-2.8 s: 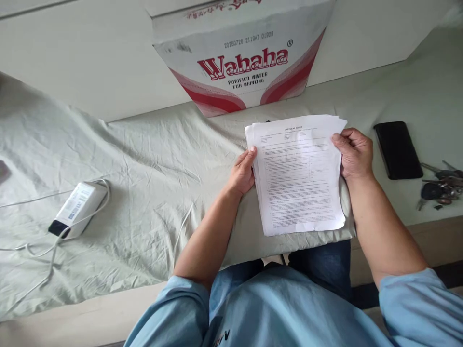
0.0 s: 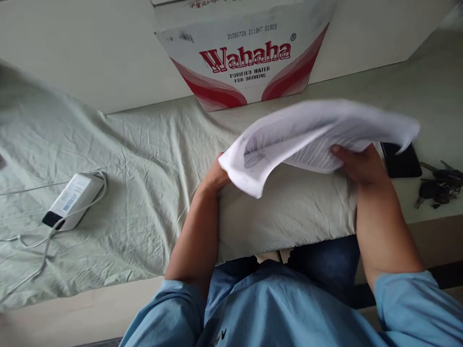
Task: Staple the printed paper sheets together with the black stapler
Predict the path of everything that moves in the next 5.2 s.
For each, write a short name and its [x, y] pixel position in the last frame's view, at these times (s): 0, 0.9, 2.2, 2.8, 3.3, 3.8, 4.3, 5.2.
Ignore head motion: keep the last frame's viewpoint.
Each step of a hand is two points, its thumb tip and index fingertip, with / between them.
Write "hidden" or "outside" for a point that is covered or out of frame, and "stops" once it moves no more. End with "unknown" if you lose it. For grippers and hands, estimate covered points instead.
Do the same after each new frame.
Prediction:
stack of printed paper sheets: [311, 138] [306, 213] [309, 197] [317, 201] [310, 190] [299, 180] stops
black stapler: hidden [276, 135] [279, 131] [279, 131] [273, 118] stops
right hand: [331, 149]/[338, 138] [316, 164]/[308, 153] [315, 150]/[321, 151] [320, 157]/[323, 155] [327, 144]/[327, 141] [334, 138]/[342, 139] [335, 136]/[344, 139] [339, 132]/[346, 138]

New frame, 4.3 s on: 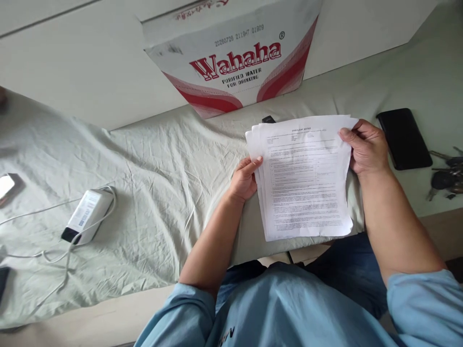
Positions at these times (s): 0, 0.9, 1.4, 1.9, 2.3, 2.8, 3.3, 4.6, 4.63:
left hand: [263, 155]/[266, 160] [269, 160]/[269, 160] [267, 159]/[265, 155] [266, 162]/[263, 155] [260, 154]/[262, 152] [259, 153]/[262, 153] [261, 153]/[261, 151] [269, 158]/[269, 157] [269, 157]/[269, 157]
right hand: [335, 132]/[345, 133] [339, 128]/[348, 133] [331, 136]/[333, 131] [331, 135]/[334, 130] [328, 137]/[331, 135] [328, 137]/[333, 138] [331, 131]/[341, 135] stops

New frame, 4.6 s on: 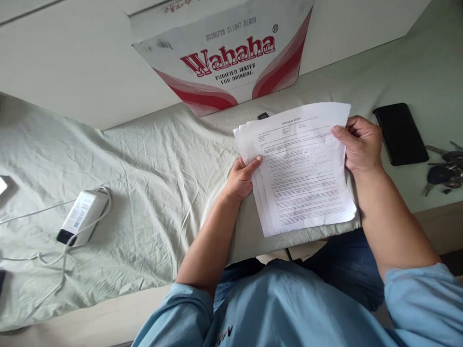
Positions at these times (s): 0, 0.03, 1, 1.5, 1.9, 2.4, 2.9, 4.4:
right hand: [329, 126]/[338, 132] [329, 127]/[338, 132] [328, 131]/[332, 120] [327, 132]/[330, 128] [330, 128]/[338, 132] [331, 127]/[336, 123] [327, 129]/[332, 129] [324, 134]/[327, 132]

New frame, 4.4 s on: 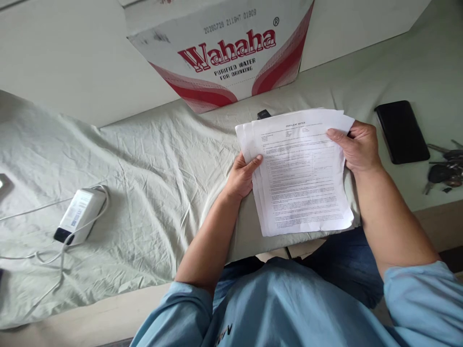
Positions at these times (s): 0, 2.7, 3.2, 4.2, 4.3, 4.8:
stack of printed paper sheets: [300, 173] [294, 170] [283, 184] [286, 180] stops
left hand: [264, 155]/[263, 147] [264, 154]/[261, 147] [256, 163]/[250, 154] [253, 165]/[251, 157] [254, 165]/[251, 157] [252, 167]/[248, 158]
right hand: [325, 132]/[328, 130] outside [356, 175]/[352, 173] [361, 168]/[360, 172] [361, 168]/[361, 172] [358, 166]/[356, 168]

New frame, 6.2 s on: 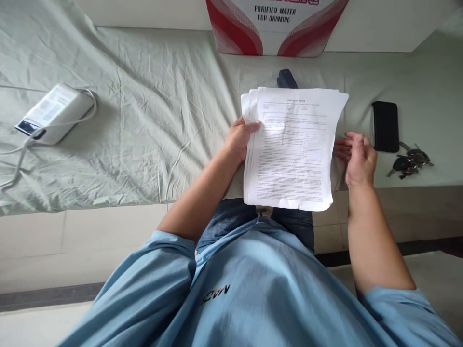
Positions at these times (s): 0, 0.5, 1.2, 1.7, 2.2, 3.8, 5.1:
stack of printed paper sheets: [291, 149] [295, 150] [300, 151] [299, 149] [294, 151] [293, 152] [299, 133]
left hand: [262, 122]/[258, 118] [256, 107]/[264, 117] [265, 108]/[274, 121] [268, 110]/[274, 123] [267, 106]/[274, 121] [272, 112]/[278, 125] [257, 101]/[268, 114]
right hand: [358, 134]/[344, 137] [331, 146]/[330, 151] [334, 146]/[337, 150] [336, 140]/[335, 145] [329, 141]/[329, 149] unknown

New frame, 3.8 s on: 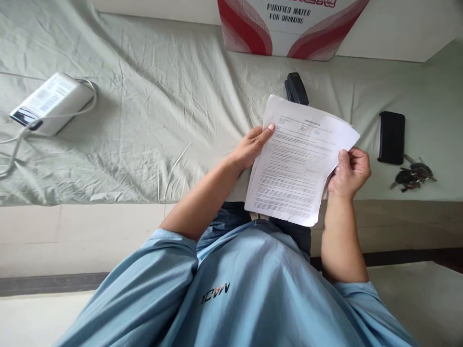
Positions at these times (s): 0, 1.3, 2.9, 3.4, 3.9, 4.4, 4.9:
stack of printed paper sheets: [297, 160] [304, 140] [339, 150] [335, 145] [333, 162] [336, 167] [329, 176]
black stapler: [296, 90] [296, 90] [296, 90] [296, 90] [296, 90] [297, 95] [283, 113]
left hand: [278, 118]/[283, 130] [263, 105]/[273, 118] [263, 135]/[262, 132] [271, 129]/[260, 136] [278, 134]/[279, 134] [296, 102]/[295, 83] [283, 137]/[288, 105]

